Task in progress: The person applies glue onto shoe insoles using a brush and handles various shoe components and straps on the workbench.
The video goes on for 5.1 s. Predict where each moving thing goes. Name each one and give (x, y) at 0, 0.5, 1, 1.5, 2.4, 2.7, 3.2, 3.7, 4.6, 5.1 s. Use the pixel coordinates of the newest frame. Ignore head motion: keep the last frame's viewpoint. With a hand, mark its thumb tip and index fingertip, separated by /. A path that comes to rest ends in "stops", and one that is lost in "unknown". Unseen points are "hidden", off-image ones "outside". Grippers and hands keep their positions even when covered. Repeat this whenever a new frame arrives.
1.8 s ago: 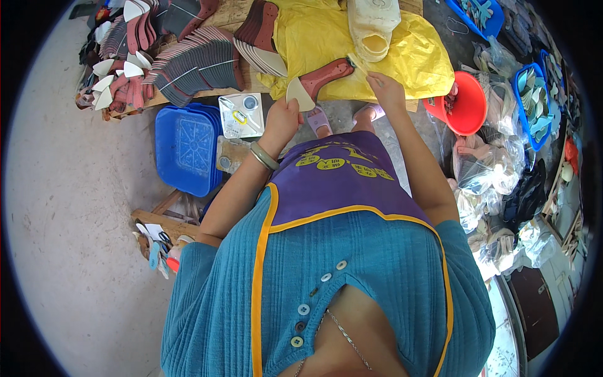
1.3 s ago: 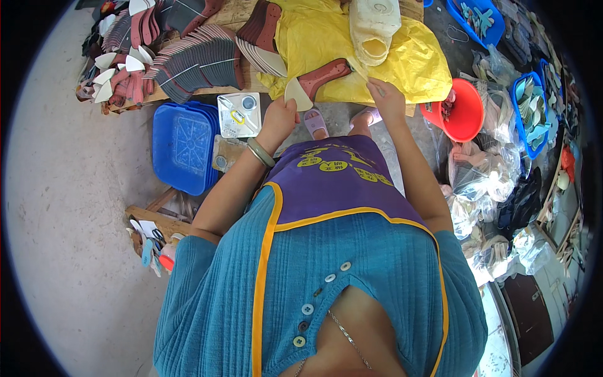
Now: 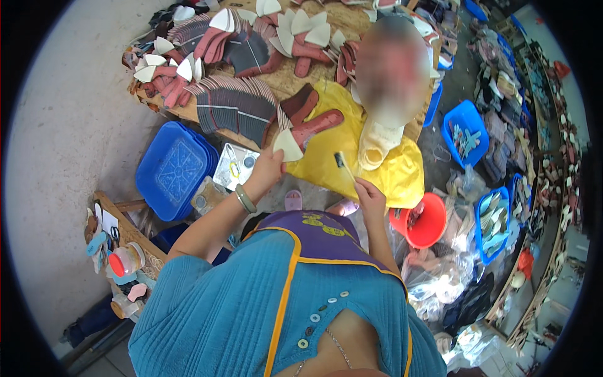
glue brush with pale handle: (348, 169) (390, 172) (402, 177) (396, 168) (389, 177) (383, 168) (376, 163) (338, 180) (340, 171) (357, 169)
red insole with white tip: (304, 132) (308, 15) hidden hidden hidden hidden hidden hidden hidden hidden
red insole with white tip: (303, 109) (303, 109) (303, 109) (303, 109) (304, 114) (316, 132) (324, 179) (314, 174) stops
left hand: (281, 151)/(284, 162) (296, 33)/(303, 36) (363, 42)/(360, 44) (324, 42)/(318, 39) (285, 122)/(284, 119) (294, 125)/(293, 126) (307, 179)/(310, 184) (299, 176)/(303, 180) (307, 165)/(305, 161) (299, 168)/(296, 159)
right hand: (356, 186)/(356, 181) (395, 190)/(395, 185) (405, 194)/(405, 189) (401, 187)/(402, 184) (392, 193)/(393, 190) (387, 181)/(390, 177) (379, 177)/(381, 174) (347, 199)/(347, 193) (349, 187)/(348, 184) (359, 181)/(360, 179)

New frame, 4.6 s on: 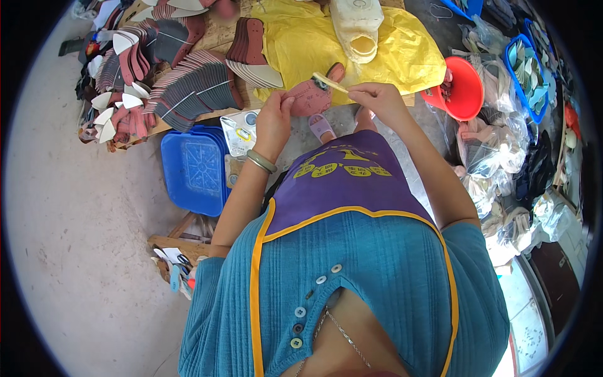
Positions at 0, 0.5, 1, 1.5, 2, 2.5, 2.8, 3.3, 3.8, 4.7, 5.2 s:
glue brush with pale handle: (332, 84) (354, 69) (373, 50) (374, 59) (336, 89) (342, 66) (312, 91) (350, 68) (328, 106) (349, 68) (397, 57)
red insole with white tip: (310, 96) (310, 95) (309, 76) (317, 84) (316, 84) (314, 90) (316, 88) (314, 92) (311, 89) (237, 47) outside
left hand: (292, 100)/(287, 96) (288, 105)/(280, 98) (295, 104)/(284, 99) (302, 104)/(307, 114) (302, 105)/(307, 115) (299, 110)/(300, 120) (301, 111)/(301, 120) (297, 112)/(300, 119) (297, 108)/(301, 114) (233, 83)/(240, 87) outside
right hand: (353, 96)/(351, 93) (363, 81)/(365, 77) (384, 59)/(385, 57) (386, 76)/(386, 72) (350, 104)/(349, 98) (356, 75)/(357, 71) (328, 98)/(326, 93) (359, 79)/(361, 74) (348, 115)/(347, 109) (368, 87)/(363, 81) (411, 82)/(408, 72)

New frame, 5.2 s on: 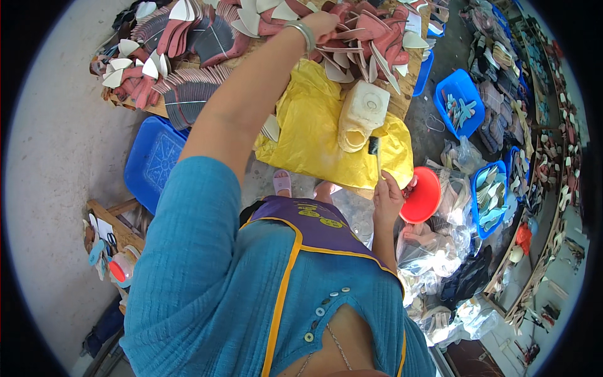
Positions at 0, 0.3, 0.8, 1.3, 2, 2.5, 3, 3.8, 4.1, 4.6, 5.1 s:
glue brush with pale handle: (378, 157) (390, 161) (382, 151) (363, 142) (351, 162) (326, 161) (331, 145) (327, 146) (346, 163) (340, 147) (335, 163)
red insole with white tip: (274, 101) (274, 101) (273, 96) (279, 92) (300, 158) (293, 157) (290, 153) (293, 155) (291, 154) (296, 117) (296, 134)
left hand: (338, 18)/(336, 32) (289, 85)/(284, 71) (268, 130)/(269, 119) (265, 105)/(259, 97) (285, 151)/(293, 153) (277, 162)/(282, 166) (273, 152)/(270, 153) (278, 155)/(274, 153) (275, 158)/(272, 138) (267, 132)/(265, 125) (270, 152)/(273, 153)
right hand: (379, 181)/(380, 172) (391, 182)/(392, 174) (387, 169)/(383, 165) (367, 152)/(370, 149) (358, 177)/(360, 172) (334, 180)/(334, 175) (336, 159)/(339, 157) (332, 161)/(333, 160) (351, 175)/(353, 173) (346, 160)/(348, 157) (342, 174)/(342, 174)

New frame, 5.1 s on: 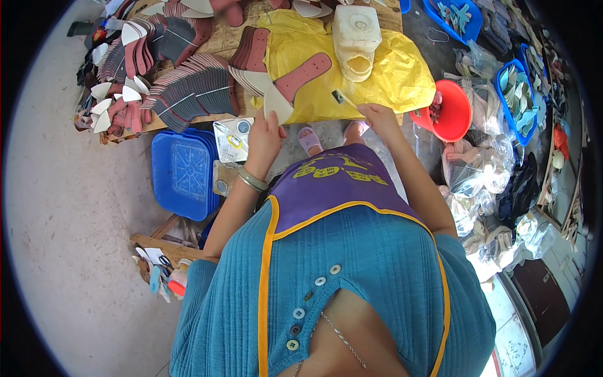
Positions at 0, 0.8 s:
glue brush with pale handle: (348, 101) (366, 83)
red insole with white tip: (292, 85) (311, 97)
left hand: (273, 113)/(278, 113) (297, 114)/(300, 119)
right hand: (360, 109)/(360, 110) (374, 99)/(377, 96)

